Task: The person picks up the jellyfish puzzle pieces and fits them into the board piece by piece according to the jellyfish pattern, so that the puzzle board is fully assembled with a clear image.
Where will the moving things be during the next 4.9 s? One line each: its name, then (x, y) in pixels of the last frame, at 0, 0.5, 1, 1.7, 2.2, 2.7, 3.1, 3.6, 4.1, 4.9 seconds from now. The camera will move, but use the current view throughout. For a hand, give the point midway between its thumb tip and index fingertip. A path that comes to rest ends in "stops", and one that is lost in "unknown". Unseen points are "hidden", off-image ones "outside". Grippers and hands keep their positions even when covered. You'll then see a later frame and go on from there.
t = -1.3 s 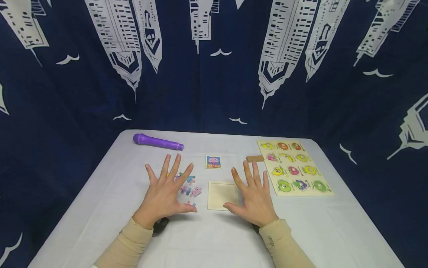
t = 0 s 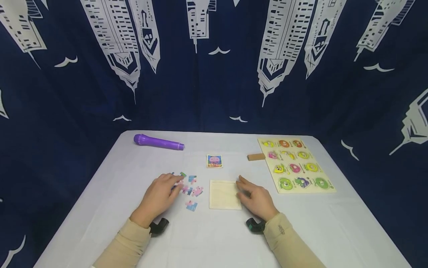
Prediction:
blue corner puzzle piece with pink tab: (191, 205) (191, 205) (193, 207) (196, 197) (201, 194) (214, 198) (224, 189) (230, 189) (232, 187) (233, 187)
left hand: (188, 182) (196, 207) (195, 207) (200, 192) (203, 192) (216, 194) (229, 186) (233, 185) (235, 190) (235, 189)

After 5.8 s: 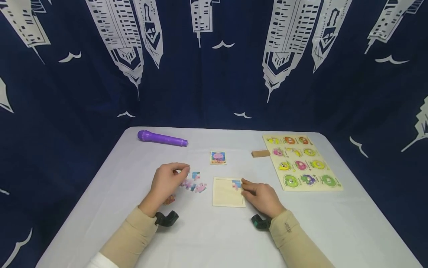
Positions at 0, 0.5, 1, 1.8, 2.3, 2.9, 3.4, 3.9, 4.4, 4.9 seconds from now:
pink jellyfish face puzzle piece: (201, 187) (201, 187) (200, 189) (200, 190) (201, 192) (208, 187) (216, 182) (229, 183) stops
left hand: (196, 169) (204, 186) (206, 190) (206, 190) (205, 188) (209, 184) (218, 181) (231, 180) stops

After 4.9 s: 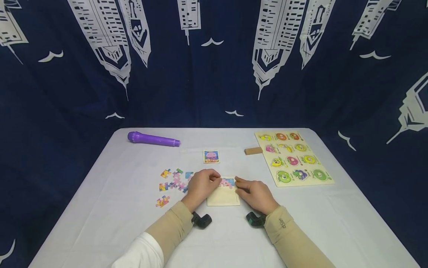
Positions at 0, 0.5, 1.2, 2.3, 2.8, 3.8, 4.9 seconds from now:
blue and teal corner puzzle piece: (189, 175) (189, 175) (189, 175) (189, 175) (189, 175) (190, 176) (194, 185)
left hand: (225, 179) (230, 184) (231, 184) (230, 185) (200, 173) (196, 182) (199, 185)

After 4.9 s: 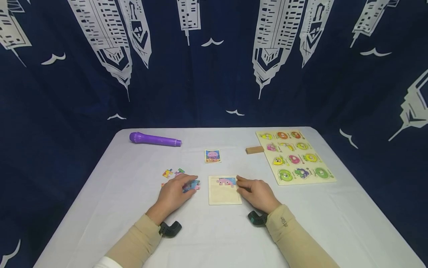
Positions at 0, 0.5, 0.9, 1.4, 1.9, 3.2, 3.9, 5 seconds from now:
blue and teal corner puzzle piece: (196, 185) (196, 185) (202, 184) (216, 182) stops
left hand: (201, 184) (201, 185) (205, 182) (218, 178) (219, 179) (219, 181) (219, 182) (202, 168)

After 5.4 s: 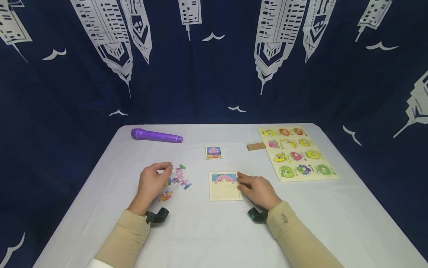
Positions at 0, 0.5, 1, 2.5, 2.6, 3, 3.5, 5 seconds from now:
left hand: (175, 166) (174, 172) (185, 177) (190, 186) (190, 186) (190, 185) (191, 184) (194, 187)

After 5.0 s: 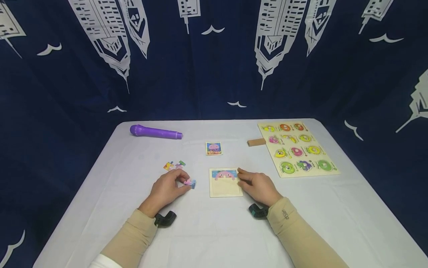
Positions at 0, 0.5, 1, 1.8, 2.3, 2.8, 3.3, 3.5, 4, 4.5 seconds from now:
pink and dark blue edge puzzle piece: (190, 183) (198, 182) (226, 183) (234, 181) stops
left hand: (194, 184) (200, 180) (227, 180) (235, 178) (235, 179) (236, 180) (226, 176) (209, 170) (179, 171) (186, 176)

